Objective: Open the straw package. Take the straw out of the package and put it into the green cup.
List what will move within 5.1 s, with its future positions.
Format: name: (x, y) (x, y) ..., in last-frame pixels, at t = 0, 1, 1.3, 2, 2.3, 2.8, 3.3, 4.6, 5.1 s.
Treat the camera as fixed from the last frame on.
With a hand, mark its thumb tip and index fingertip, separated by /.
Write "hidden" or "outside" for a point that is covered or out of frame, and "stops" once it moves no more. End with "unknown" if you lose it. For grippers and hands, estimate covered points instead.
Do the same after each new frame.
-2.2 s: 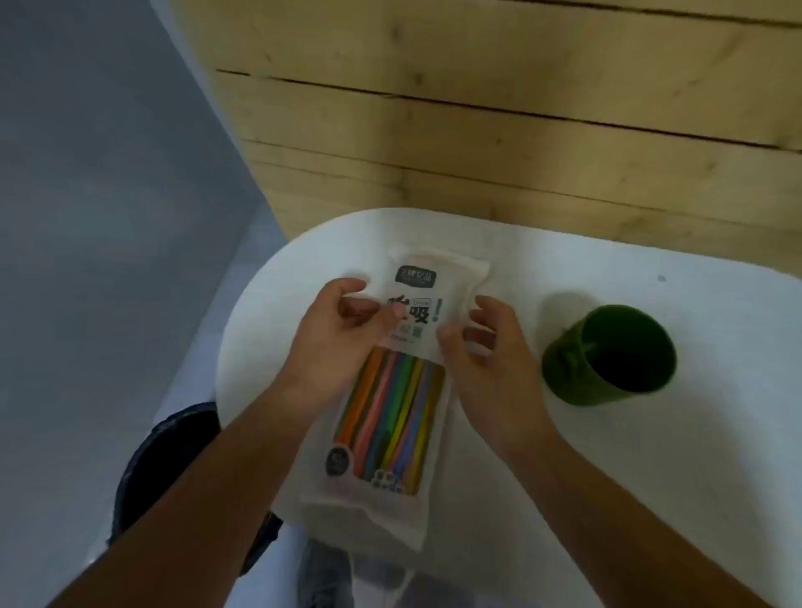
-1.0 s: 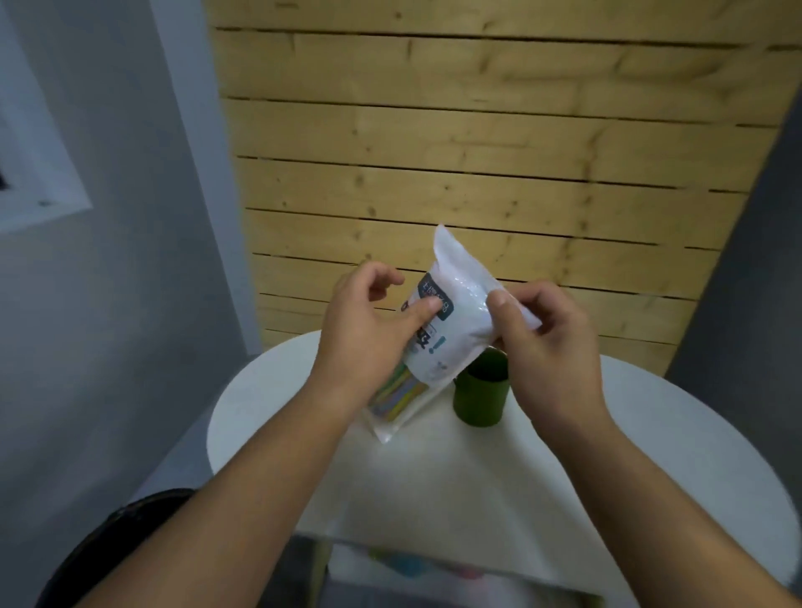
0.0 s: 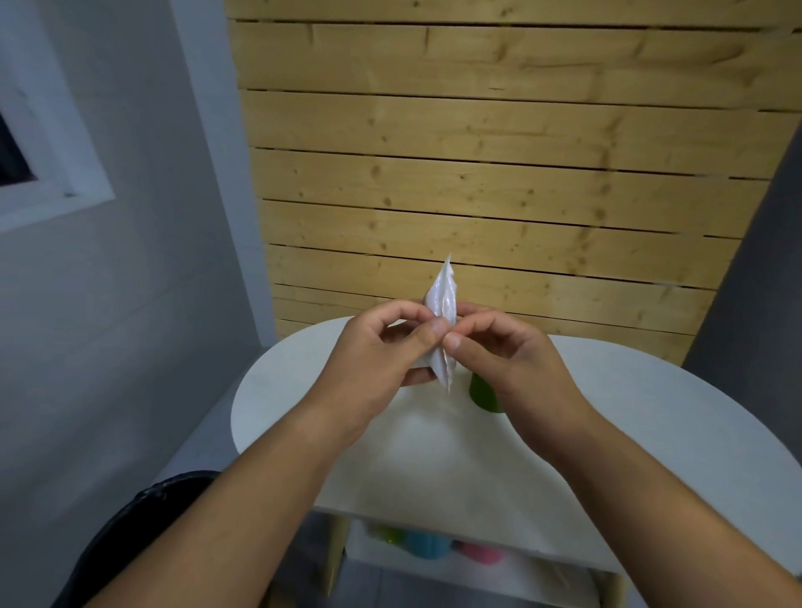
white plastic straw package: (441, 323) (439, 324) (444, 327) (411, 331) (381, 331) (365, 285) (387, 253) (325, 332) (336, 334)
left hand: (442, 322)/(440, 331) (437, 326)/(446, 342) (443, 329)/(446, 347) (392, 309)/(442, 330) (354, 297)/(402, 299) (420, 266)/(409, 270) (474, 323)/(431, 276) (386, 317)/(383, 310) (396, 317)/(395, 312)
right hand: (445, 342)/(445, 342) (448, 338)/(445, 356) (464, 321)/(467, 328) (493, 312)/(487, 314) (478, 334)/(466, 326) (506, 310)/(469, 316) (500, 338)/(459, 340) (495, 334)/(495, 330) (491, 328)/(486, 339)

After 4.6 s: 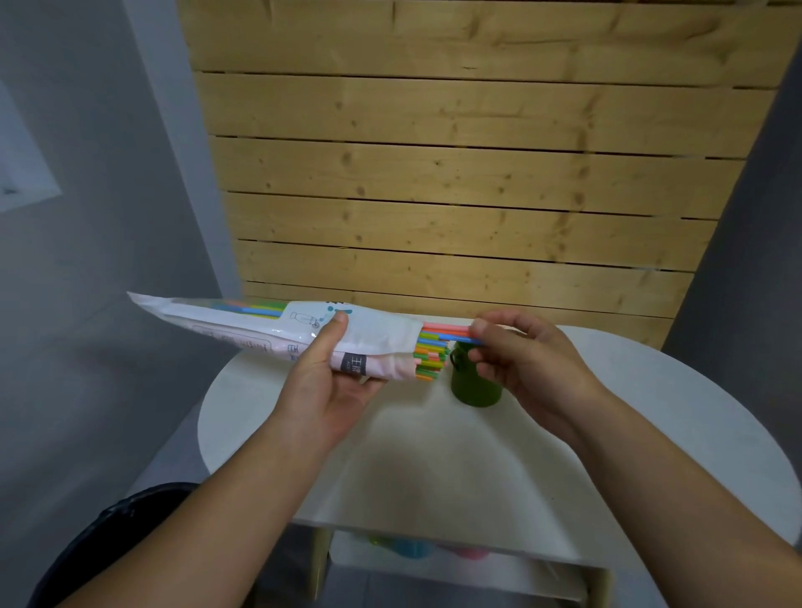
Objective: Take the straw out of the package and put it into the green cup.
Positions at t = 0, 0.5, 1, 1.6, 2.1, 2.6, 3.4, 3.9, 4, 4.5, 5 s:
white plastic straw package: (291, 332) (303, 333) (281, 344) (321, 347) (331, 344) (323, 327) (310, 334) (302, 336) (302, 337) (298, 342) (280, 346)
bunch of pink and blue straws: (446, 332) (453, 324) (558, 297) (522, 302) (502, 300) stops
bunch of orange and green straws: hidden hidden hidden hidden hidden (465, 342) (465, 334) (461, 329) (460, 330) (462, 327) (509, 308)
left hand: (357, 313)/(355, 306) (367, 312)/(368, 307) (343, 316)/(344, 316) (387, 330)/(381, 328) (395, 329)/(391, 324) (389, 316)/(391, 310) (377, 317)/(376, 311) (368, 316)/(369, 311) (369, 318)/(369, 313) (365, 319)/(361, 316) (346, 319)/(346, 320)
right hand: (472, 327)/(473, 323) (468, 320)/(464, 333) (605, 278)/(589, 284) (526, 271)/(523, 285) (491, 291)/(510, 298) (474, 345)/(473, 340) (496, 337)/(491, 334) (477, 337)/(466, 345) (481, 327)/(466, 327) (485, 314)/(475, 320) (568, 285)/(554, 295)

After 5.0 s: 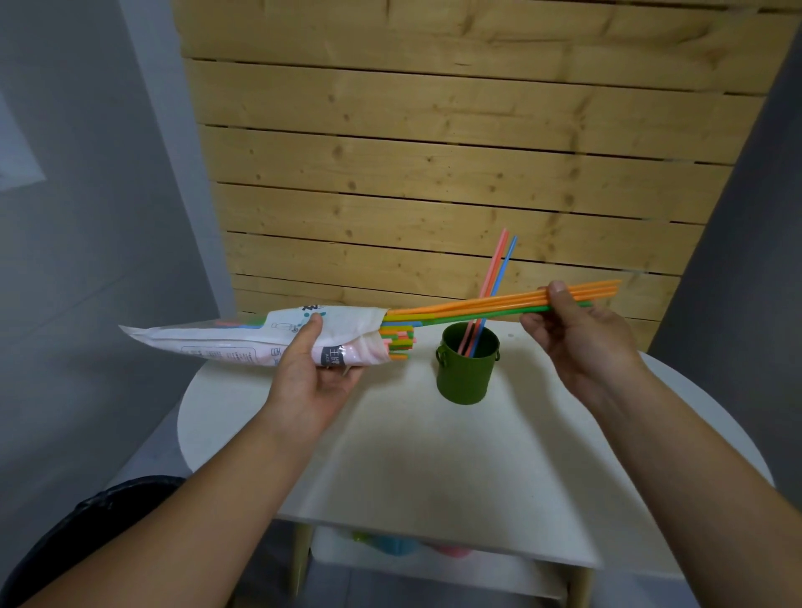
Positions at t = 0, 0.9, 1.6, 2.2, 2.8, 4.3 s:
white plastic straw package: (263, 338) (277, 343) (291, 346) (287, 349) (316, 352) (316, 357)
bunch of orange and green straws: (495, 306) (573, 307) (585, 314) (609, 317) (633, 311) (607, 271)
left hand: (330, 313)/(331, 314) (344, 320)/(343, 322) (359, 331)/(359, 330) (357, 330)/(354, 332) (387, 339)/(378, 338) (388, 345)/(384, 343)
right hand: (553, 284)/(539, 293) (636, 286)/(626, 292) (642, 287)/(632, 296) (674, 297)/(667, 304) (705, 291)/(694, 300) (652, 224)/(635, 243)

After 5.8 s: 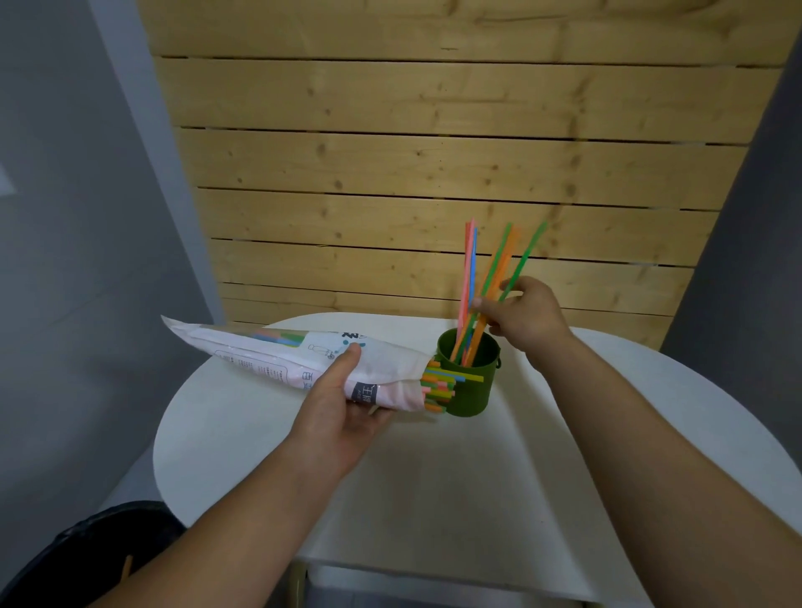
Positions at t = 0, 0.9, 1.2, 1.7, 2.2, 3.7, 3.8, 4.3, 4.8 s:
white plastic straw package: (298, 360) (287, 355) (267, 352) (268, 359) (273, 365) (286, 363) stops
bunch of blue, yellow and pink straws: hidden (445, 357) (441, 341) (449, 332) (590, 275) (500, 302) (511, 300) stops
left hand: (369, 344)/(369, 340) (362, 337)/(360, 333) (343, 326)/(345, 325) (345, 331)/(340, 332) (345, 335)/(345, 337) (362, 342)/(355, 341) (364, 342)/(355, 341) (365, 340)/(356, 338) (362, 339)/(361, 338)
right hand: (473, 302)/(495, 288) (464, 361)/(459, 352) (485, 348)/(477, 348) (497, 303)/(478, 317) (643, 230)/(618, 256) (506, 324)/(506, 326) (503, 323)/(510, 323) (488, 342)/(493, 373) (442, 368)/(439, 360)

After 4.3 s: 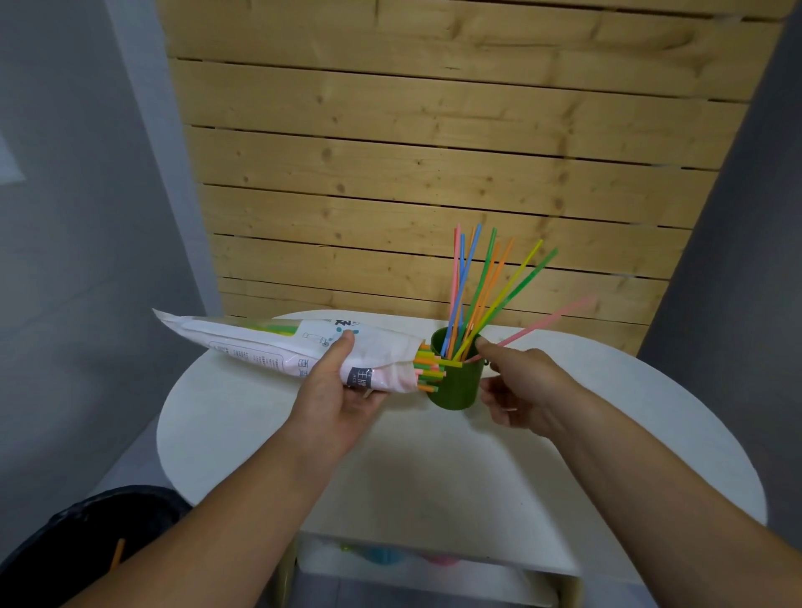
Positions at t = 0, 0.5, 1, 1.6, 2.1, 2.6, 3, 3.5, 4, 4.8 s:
white plastic straw package: (292, 349) (291, 348) (268, 347) (268, 350) (258, 359) (259, 364) (273, 363) (271, 361) (274, 359) (279, 356)
bunch of yellow, green and pink straws: hidden (427, 358) (430, 343) (424, 337) (478, 330) (552, 343) (585, 341) (545, 315) (517, 305) (499, 290)
left hand: (366, 333)/(357, 330) (363, 331)/(362, 330) (340, 322)/(338, 323) (338, 326)/(335, 325) (328, 331)/(325, 331) (330, 335)/(328, 334) (348, 340)/(341, 339) (347, 340)/(343, 338) (345, 340)/(345, 338) (352, 338)/(350, 334)
right hand: (478, 339)/(483, 367) (436, 359)/(434, 352) (472, 339)/(470, 334) (466, 320)/(449, 328) (548, 304)/(525, 320) (624, 318)/(606, 336) (639, 308)/(619, 327) (583, 271)/(569, 302) (528, 275)/(526, 287) (495, 326)/(492, 331)

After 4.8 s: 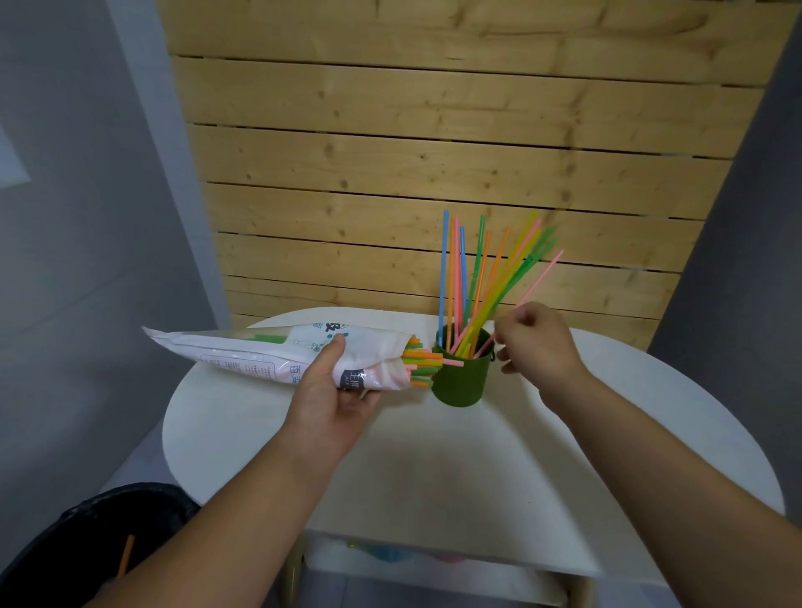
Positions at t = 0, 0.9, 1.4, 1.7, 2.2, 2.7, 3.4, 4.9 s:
bunch of pink, orange and yellow straws: hidden (434, 348) (429, 349) (445, 335) (549, 316) (581, 289) (508, 295) (521, 294)
right hand: (501, 322)/(498, 327) (480, 339)/(473, 338) (445, 335)/(436, 344) (491, 311)/(475, 322) (609, 284)/(592, 300) (631, 244)/(611, 265) (513, 295)/(538, 292) (447, 361)/(453, 343)

